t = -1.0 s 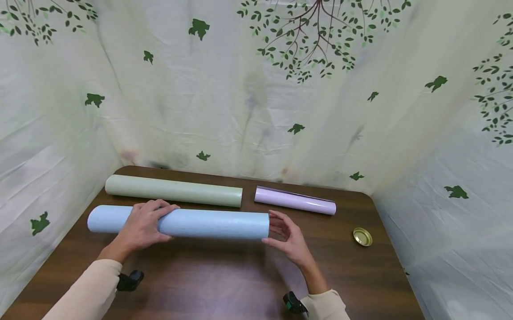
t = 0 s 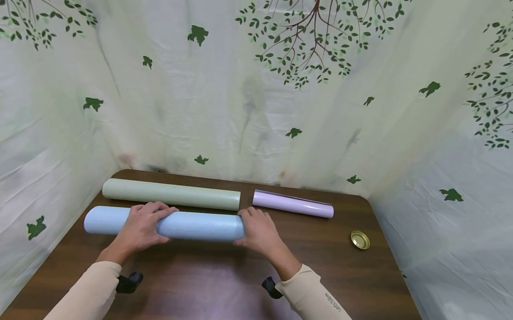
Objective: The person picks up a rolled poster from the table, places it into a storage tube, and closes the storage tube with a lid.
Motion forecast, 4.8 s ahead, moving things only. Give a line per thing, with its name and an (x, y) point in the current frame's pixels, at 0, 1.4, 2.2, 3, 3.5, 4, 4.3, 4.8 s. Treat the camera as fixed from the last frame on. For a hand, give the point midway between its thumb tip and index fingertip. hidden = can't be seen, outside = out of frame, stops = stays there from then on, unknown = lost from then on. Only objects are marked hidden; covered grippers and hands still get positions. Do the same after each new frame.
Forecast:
light blue storage tube: (174, 225) (171, 232) (170, 235) stops
left hand: (166, 224) (165, 232) (163, 235) (163, 235) (164, 236) (169, 237) (170, 238) (168, 232)
right hand: (230, 229) (220, 236) (217, 238) (216, 239) (215, 240) (217, 239) stops

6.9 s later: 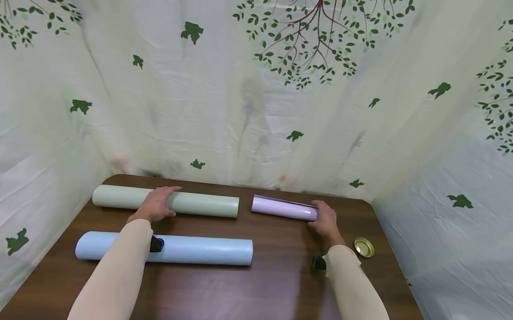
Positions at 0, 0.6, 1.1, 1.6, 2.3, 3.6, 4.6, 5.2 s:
pale green storage tube: (166, 201) (165, 202) (164, 203) (164, 204) (161, 205) (155, 206) (141, 212) (142, 223)
rolled lilac poster: (293, 209) (295, 210) (295, 213) (297, 214) (302, 217) (302, 221) (300, 224) (303, 230)
left hand: (171, 200) (171, 201) (170, 204) (168, 204) (167, 206) (163, 205) (153, 213) (154, 225)
right hand: (303, 212) (302, 215) (303, 218) (305, 219) (311, 222) (312, 224) (312, 227) (315, 233)

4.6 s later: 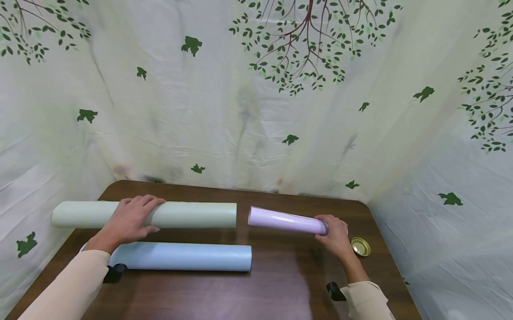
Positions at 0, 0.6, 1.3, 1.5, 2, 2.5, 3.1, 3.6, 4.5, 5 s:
pale green storage tube: (144, 214) (146, 224) (157, 230) (159, 229) (160, 228) stops
rolled lilac poster: (297, 223) (299, 229) (301, 240) (302, 240) (297, 239) (292, 238) (286, 237) (280, 236) (273, 234) (271, 233)
left hand: (155, 215) (157, 226) (166, 232) (168, 231) (169, 229) (169, 229) (170, 229) stops
right hand: (309, 227) (312, 232) (314, 242) (314, 243) (310, 241) (305, 240) (298, 240) (291, 239) (276, 236) (268, 235)

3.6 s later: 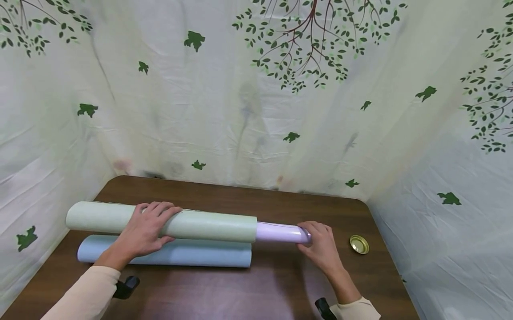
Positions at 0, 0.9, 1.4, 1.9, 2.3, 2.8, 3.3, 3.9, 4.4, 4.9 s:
rolled lilac poster: (280, 233) (273, 231) (271, 230) (268, 231) (267, 233) (265, 236) (276, 236) stops
right hand: (290, 236) (275, 233) (268, 231) (259, 233) (255, 233) (254, 235) (265, 232) (289, 234) (285, 237) (284, 238)

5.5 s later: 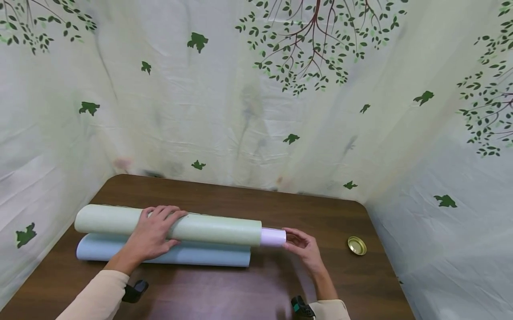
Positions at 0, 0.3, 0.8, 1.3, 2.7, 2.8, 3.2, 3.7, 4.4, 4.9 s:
right hand: (276, 238) (272, 237) (264, 239) (257, 237) (273, 234) (283, 234) (323, 237) (346, 239) (351, 240) (347, 242)

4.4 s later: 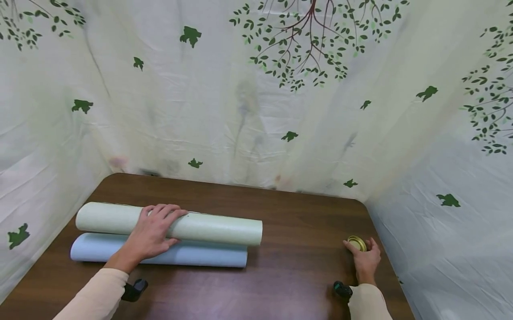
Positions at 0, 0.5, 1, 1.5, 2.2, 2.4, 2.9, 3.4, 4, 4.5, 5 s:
gold metal lid: (357, 244) (355, 244) (355, 246) (352, 248) (334, 248) (328, 249) (315, 246) (299, 242) (282, 239) (270, 239) (267, 237)
right hand: (351, 239) (347, 242) (346, 243) (343, 244) (322, 243) (317, 244) (303, 242) (289, 241) (272, 238) (260, 238) (256, 237)

